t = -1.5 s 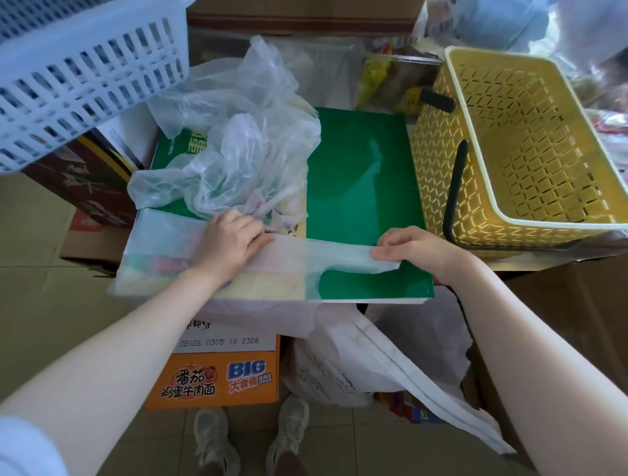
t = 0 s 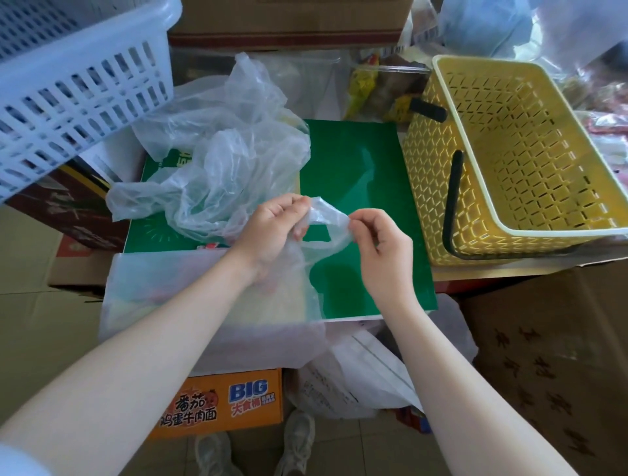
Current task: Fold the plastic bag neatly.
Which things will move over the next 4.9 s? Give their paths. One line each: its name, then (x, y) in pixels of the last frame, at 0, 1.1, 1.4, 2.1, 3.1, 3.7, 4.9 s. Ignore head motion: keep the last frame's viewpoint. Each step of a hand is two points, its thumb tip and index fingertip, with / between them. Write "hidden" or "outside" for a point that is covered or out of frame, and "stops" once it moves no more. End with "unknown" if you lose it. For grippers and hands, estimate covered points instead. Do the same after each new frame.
translucent white plastic bag: (231, 299) (239, 306) (235, 305) (220, 270) (245, 250) (234, 263) (244, 284)
left hand: (310, 198)/(302, 229) (263, 250)/(265, 237) (228, 248)/(217, 253) (159, 206)/(159, 191) (210, 287)/(211, 264) (150, 330)/(173, 319) (221, 270)/(214, 231)
right hand: (354, 222)/(347, 222) (303, 236)/(303, 210) (286, 254)/(300, 221) (291, 202)/(309, 206) (304, 280)/(319, 258) (307, 345)/(309, 314) (297, 256)/(310, 265)

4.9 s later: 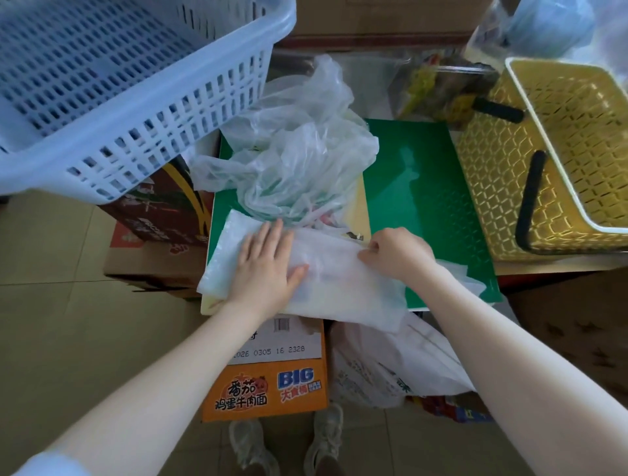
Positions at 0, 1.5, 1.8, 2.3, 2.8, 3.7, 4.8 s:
translucent white plastic bag: (319, 275) (312, 268) (323, 269) (313, 265) (328, 262) (458, 150) (418, 281)
left hand: (306, 261)/(289, 224) (286, 259)/(267, 219) (288, 262)/(253, 217) (357, 339)/(349, 290) (346, 298)/(355, 286) (435, 226)/(500, 190) (399, 270)/(382, 293)
right hand: (366, 249)/(380, 258) (306, 268)/(320, 229) (380, 275)/(403, 244) (391, 256)/(400, 240) (406, 254)/(422, 251) (605, 141)/outside (448, 265)/(474, 291)

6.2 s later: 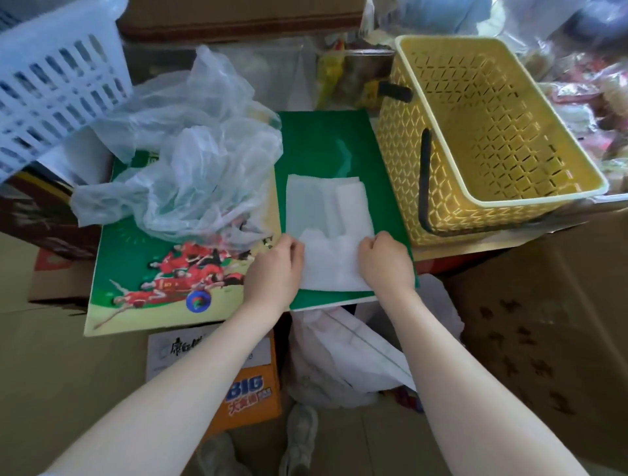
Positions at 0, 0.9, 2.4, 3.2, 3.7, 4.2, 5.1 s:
translucent white plastic bag: (329, 234) (315, 225) (320, 229) (313, 262) (310, 258) (302, 260) (311, 265)
left hand: (300, 237)/(294, 252) (324, 270)/(316, 223) (302, 295)/(295, 246) (272, 265)/(270, 277) (263, 255)/(256, 247) (300, 276)/(292, 232) (291, 311)/(297, 264)
right hand: (372, 235)/(373, 248) (318, 218)/(327, 181) (372, 276)/(356, 266) (353, 252)/(357, 269) (350, 227)/(357, 244) (304, 238)/(318, 202) (333, 290)/(339, 265)

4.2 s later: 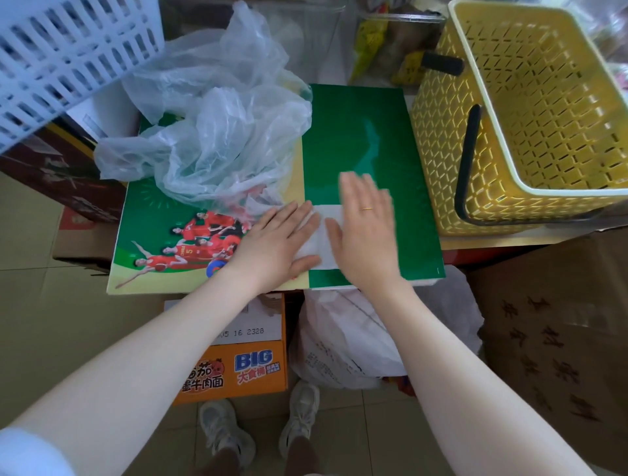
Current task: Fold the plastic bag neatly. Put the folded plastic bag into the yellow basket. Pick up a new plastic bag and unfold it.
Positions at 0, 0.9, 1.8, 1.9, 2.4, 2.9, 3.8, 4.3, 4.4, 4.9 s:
translucent white plastic bag: (326, 238) (333, 244) (538, 120) (506, 148) (510, 156) (517, 167) hidden hidden hidden hidden
translucent white plastic bag: (218, 149) (218, 149) (218, 149) (218, 149) (218, 149) (231, 148) (176, 233) (169, 279) (172, 289) (56, 345)
left hand: (322, 254)/(316, 208) (311, 289)/(319, 242) (415, 154)/(402, 161) (422, 153)/(408, 161) (354, 153)/(357, 127) (223, 141)/(202, 90) (141, 154)/(126, 112) (15, 154)/(26, 163) (17, 163)/(16, 177) outside
right hand: (331, 215)/(347, 178) (355, 272)/(362, 247) (596, 92)/(582, 107) (544, 140)/(530, 148) (483, 64)/(464, 72) (315, 163)/(316, 176) (218, 164)/(228, 199) (320, 229)/(325, 256) (307, 256)/(307, 262) (74, 169)/(89, 206)

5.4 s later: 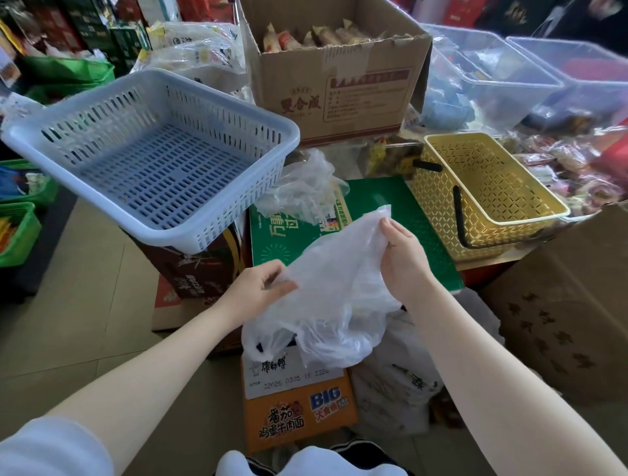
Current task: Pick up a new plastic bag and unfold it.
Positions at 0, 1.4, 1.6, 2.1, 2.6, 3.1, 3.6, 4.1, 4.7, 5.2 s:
translucent white plastic bag: (326, 294) (341, 340) (351, 350) (350, 358) (342, 351) (336, 347) (346, 358) (334, 297) (324, 301) (306, 315)
left hand: (300, 283)/(282, 291) (278, 265)/(273, 262) (340, 285)/(345, 256) (355, 292)/(351, 263) (318, 256)/(294, 283) (321, 258)/(296, 285) (356, 273)/(344, 259) (294, 220)/(296, 238) (268, 222)/(273, 237) (326, 228)/(329, 230)
right hand: (378, 220)/(365, 225) (370, 282)/(395, 292) (340, 277)/(343, 275) (359, 260)/(363, 289) (386, 275)/(371, 254) (365, 258)/(354, 249) (348, 249)/(346, 256) (397, 278)/(376, 286) (429, 283)/(436, 292) (308, 245)/(324, 243)

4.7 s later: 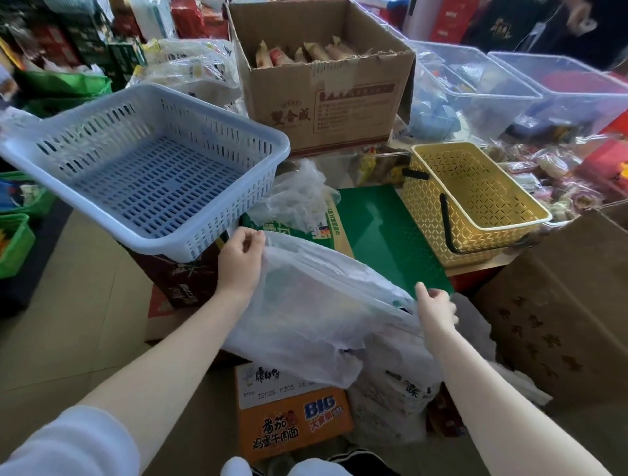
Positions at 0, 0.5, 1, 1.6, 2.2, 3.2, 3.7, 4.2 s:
translucent white plastic bag: (314, 306) (294, 318) (295, 335) (292, 320) (282, 327) (286, 319) (286, 310) (302, 307)
left hand: (259, 229)/(264, 244) (313, 234)/(316, 237) (294, 270)/(272, 286) (270, 250)/(252, 271) (237, 241)/(233, 267) (295, 245)/(288, 256) (270, 230)/(264, 249) (276, 213)/(275, 229)
right hand: (418, 288)/(426, 297) (296, 251)/(313, 249) (335, 246)/(355, 253) (359, 232)/(364, 244) (319, 260)/(333, 254) (342, 222)/(343, 246) (331, 253)/(333, 252) (308, 271)/(324, 239)

